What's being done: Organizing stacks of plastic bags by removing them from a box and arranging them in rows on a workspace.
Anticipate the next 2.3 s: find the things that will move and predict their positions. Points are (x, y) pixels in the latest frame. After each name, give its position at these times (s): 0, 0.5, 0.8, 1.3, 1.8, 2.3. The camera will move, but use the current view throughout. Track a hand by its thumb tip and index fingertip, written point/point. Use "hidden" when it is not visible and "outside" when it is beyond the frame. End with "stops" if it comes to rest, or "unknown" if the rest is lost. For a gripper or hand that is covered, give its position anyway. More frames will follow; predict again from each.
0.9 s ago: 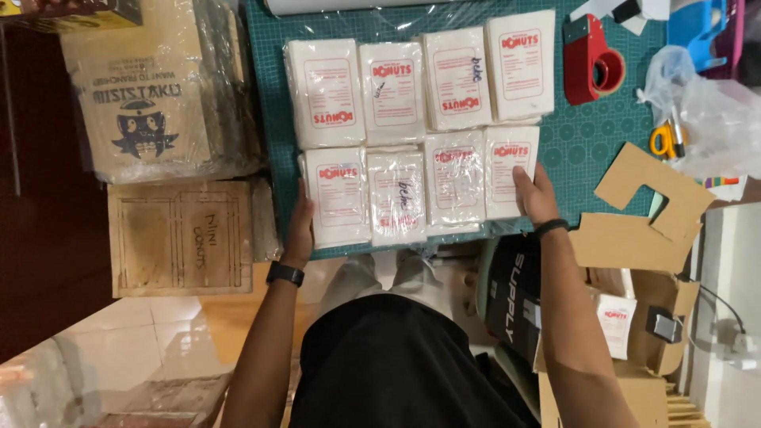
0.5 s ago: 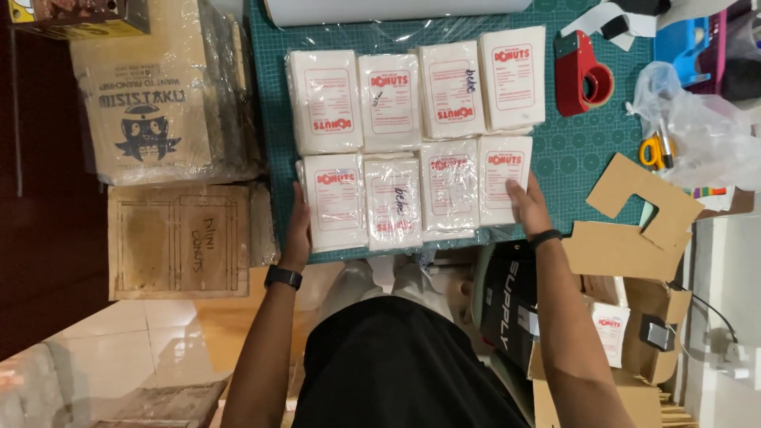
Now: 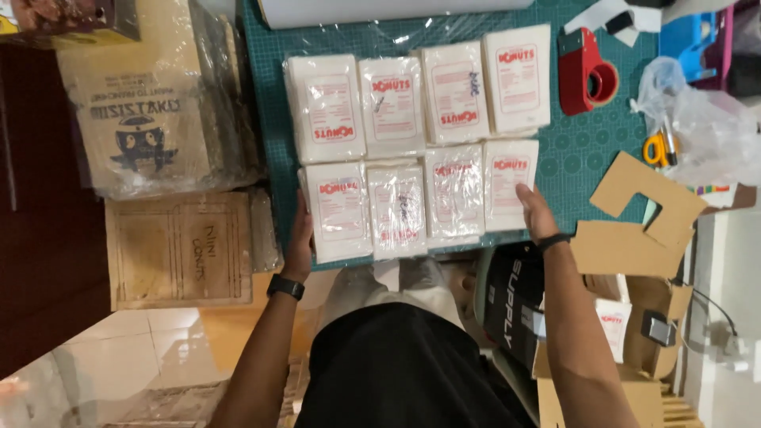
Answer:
left hand: (312, 213)/(297, 188) (273, 152)/(264, 135) (298, 106)/(289, 89) (305, 101)/(290, 86) (357, 125)/(361, 105) (362, 127)/(362, 114)
right hand: (515, 180)/(518, 165) (580, 92)/(569, 80) (520, 68)/(526, 45) (522, 71)/(528, 49) (574, 135)/(588, 109) (578, 222)/(595, 203)

